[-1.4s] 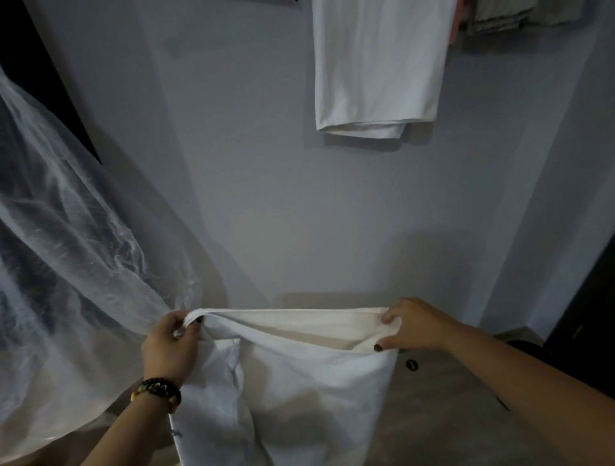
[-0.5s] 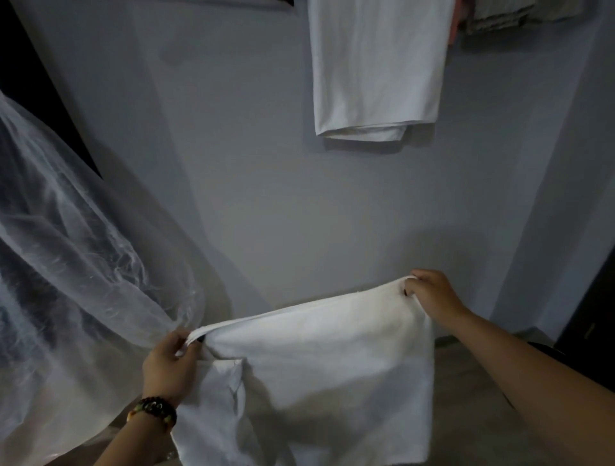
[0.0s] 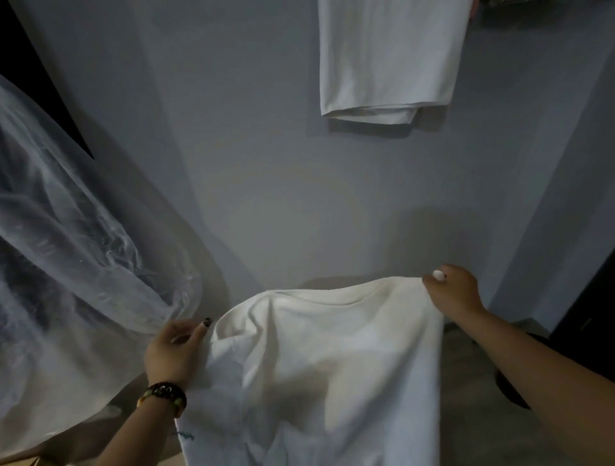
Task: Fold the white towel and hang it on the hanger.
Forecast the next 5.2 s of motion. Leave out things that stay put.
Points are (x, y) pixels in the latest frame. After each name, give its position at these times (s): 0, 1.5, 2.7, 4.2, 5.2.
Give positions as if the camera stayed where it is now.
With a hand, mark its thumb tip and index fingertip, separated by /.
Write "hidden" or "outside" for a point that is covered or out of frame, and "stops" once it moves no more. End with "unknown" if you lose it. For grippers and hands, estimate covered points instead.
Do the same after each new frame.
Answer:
white towel: (317, 380) (327, 452) outside (274, 434) (295, 417)
left hand: (205, 322)/(200, 327) (302, 412)/(305, 403) (333, 387)/(325, 367) (195, 392)/(190, 390) (202, 354)/(201, 347)
right hand: (431, 278)/(444, 288) (333, 415)/(335, 421) (333, 389)/(363, 383) (362, 392)/(378, 395) (381, 389)/(392, 370)

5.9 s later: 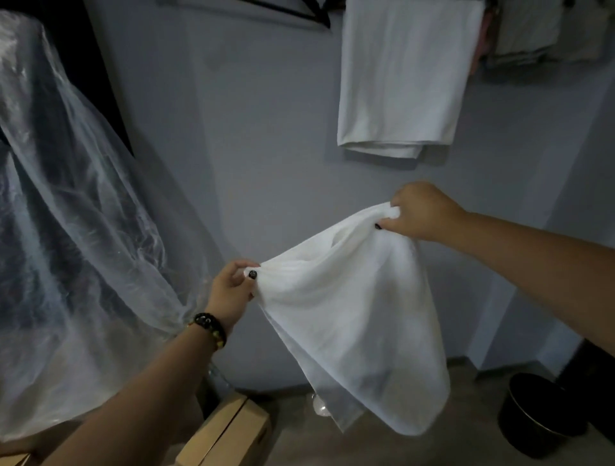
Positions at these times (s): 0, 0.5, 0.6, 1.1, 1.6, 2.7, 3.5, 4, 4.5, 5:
white towel: (356, 317) (348, 316) (342, 316) (271, 338) (267, 355) (279, 328) (325, 326) (350, 332) (342, 315) (343, 304)
left hand: (254, 276)/(257, 271) (258, 221)/(263, 215) (269, 215)/(268, 210) (250, 245)/(235, 247) (226, 311)/(217, 304) (253, 312)/(269, 329) (316, 339)/(312, 330) (300, 333)/(307, 329) (303, 329)/(302, 320) (328, 354)/(330, 345)
right hand: (376, 218)/(396, 212) (402, 219)/(439, 218) (406, 230)/(435, 231) (270, 274)/(276, 255) (233, 277)/(234, 265) (268, 217)/(262, 215) (324, 207)/(318, 208) (369, 214)/(359, 208) (351, 191)/(340, 185) (339, 159)/(334, 153)

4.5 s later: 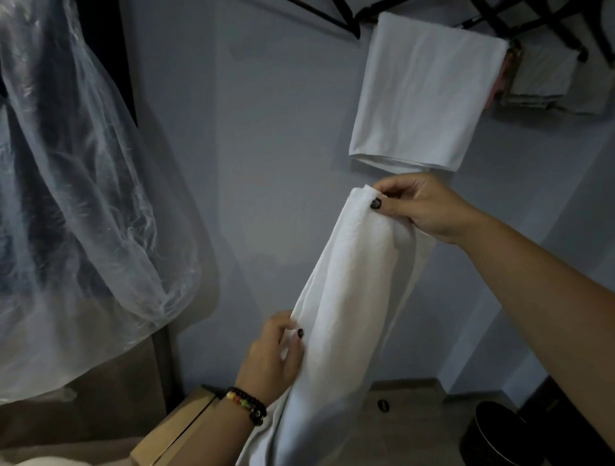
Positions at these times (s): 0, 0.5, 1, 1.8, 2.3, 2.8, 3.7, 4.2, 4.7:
white towel: (344, 327) (343, 316) (347, 287) (358, 296) (334, 291) (329, 281) (331, 273) (324, 269) (344, 317)
left hand: (299, 336)/(300, 327) (318, 364)/(320, 355) (287, 331)/(280, 325) (311, 370)/(310, 332) (286, 350)/(282, 317) (252, 340)/(243, 326) (259, 362)/(240, 347) (295, 258)/(282, 263) (346, 189)/(325, 219)
right hand: (372, 204)/(362, 196) (361, 169)/(356, 162) (384, 157)/(380, 153) (395, 147)/(390, 137) (380, 144)/(375, 137) (379, 135)/(373, 132) (382, 122)/(374, 111) (327, 118)/(320, 110) (364, 229)/(384, 181)

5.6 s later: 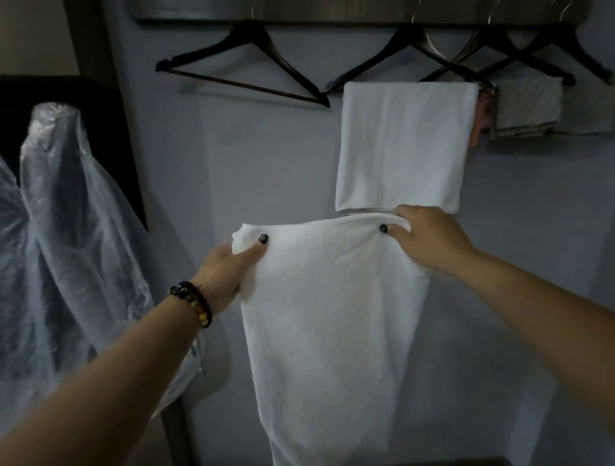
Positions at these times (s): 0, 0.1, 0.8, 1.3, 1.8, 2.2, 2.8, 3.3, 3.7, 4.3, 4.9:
white towel: (327, 336) (325, 325) (275, 225) (249, 165) (232, 159) (233, 155) (261, 195) (304, 273) (357, 336) (349, 404) (305, 455)
dark wooden hanger: (246, 50) (246, 50) (246, 50) (246, 50) (232, 51) (238, 38) (287, 131) (338, 187) (405, 270) (397, 386) (344, 426)
left hand: (266, 239)/(271, 253) (264, 232)/(270, 242) (221, 143)/(220, 156) (187, 81)/(192, 95) (173, 72)/(176, 84) (174, 63)/(177, 73) (238, 129)/(239, 143) (270, 201)/(272, 216) (321, 253)/(326, 269) (326, 307)/(328, 319) (312, 360)/(311, 381)
right hand: (384, 222)/(390, 226) (379, 217)/(384, 220) (323, 124)/(334, 131) (288, 66)/(295, 60) (269, 71)/(279, 81) (276, 59)/(283, 71) (328, 157)/(340, 164) (372, 245)/(372, 238) (454, 330)/(448, 321) (460, 437)/(457, 419) outside/(402, 427)

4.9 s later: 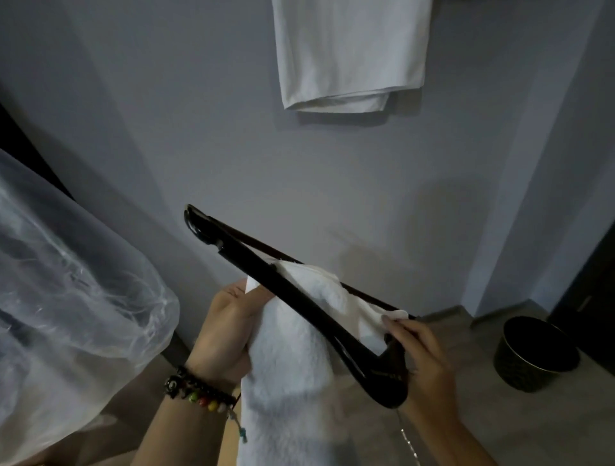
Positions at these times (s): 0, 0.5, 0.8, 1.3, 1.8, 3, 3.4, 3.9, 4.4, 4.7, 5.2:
white towel: (298, 365) (289, 401) (288, 423) (285, 400) (287, 396) (325, 358) (358, 364) (339, 400) (312, 425) (351, 398) (326, 386)
dark wooden hanger: (332, 331) (312, 363) (289, 390) (255, 421) (262, 419) (271, 420) (248, 405) (255, 356) (242, 335) (242, 319) (261, 282)
left hand: (285, 282)/(290, 300) (264, 324)/(281, 334) (259, 334)/(282, 351) (235, 306)/(257, 337) (252, 308)/(278, 331) (289, 312)/(282, 323) (281, 293)/(272, 304) (322, 266)/(311, 259) (340, 279)/(332, 262) (334, 283)/(331, 261) (370, 304)/(350, 285)
right hand: (390, 351)/(386, 317) (372, 384)/(364, 397) (358, 414)/(354, 405) (318, 392)/(320, 336) (293, 378)/(301, 376) (351, 261)/(348, 258) (438, 255)/(429, 255) (403, 386)/(411, 381) (338, 306)/(352, 331) (413, 305)/(422, 336) (376, 319)/(378, 317)

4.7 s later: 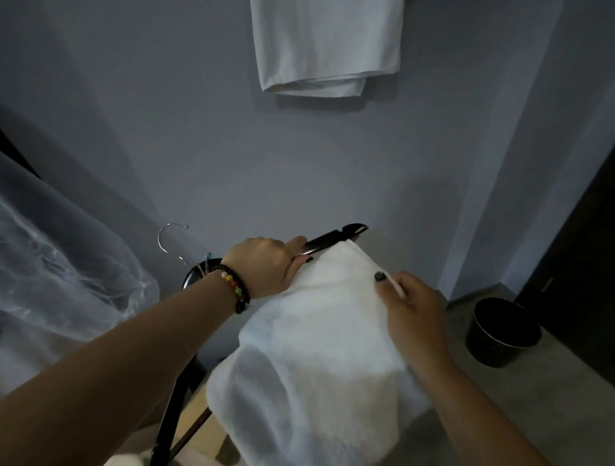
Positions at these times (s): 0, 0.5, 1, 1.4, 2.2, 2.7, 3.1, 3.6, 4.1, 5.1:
white towel: (322, 360) (299, 352) (274, 402) (229, 394) (222, 427) (197, 405) (212, 347) (177, 304) (137, 307) (205, 303)
dark wooden hanger: (216, 288) (234, 253) (209, 321) (201, 297) (261, 317) (249, 281) (160, 246) (180, 168) (143, 139) (177, 138)
left hand: (307, 256)/(306, 237) (341, 275)/(323, 260) (200, 339)/(207, 330) (151, 356)/(148, 371) (157, 337)/(169, 349) (94, 386)/(109, 399) (127, 324)/(131, 326) (77, 241)/(84, 233) (10, 226)/(21, 231) (149, 215)/(124, 230)
right hand: (380, 275)/(387, 302) (347, 290)/(349, 288) (299, 345)/(308, 347) (303, 345)/(308, 346) (277, 348)/(286, 370) (261, 297)/(280, 320) (180, 257)/(208, 274) (204, 183)/(236, 203) (175, 151)/(201, 173) (151, 104)/(142, 105)

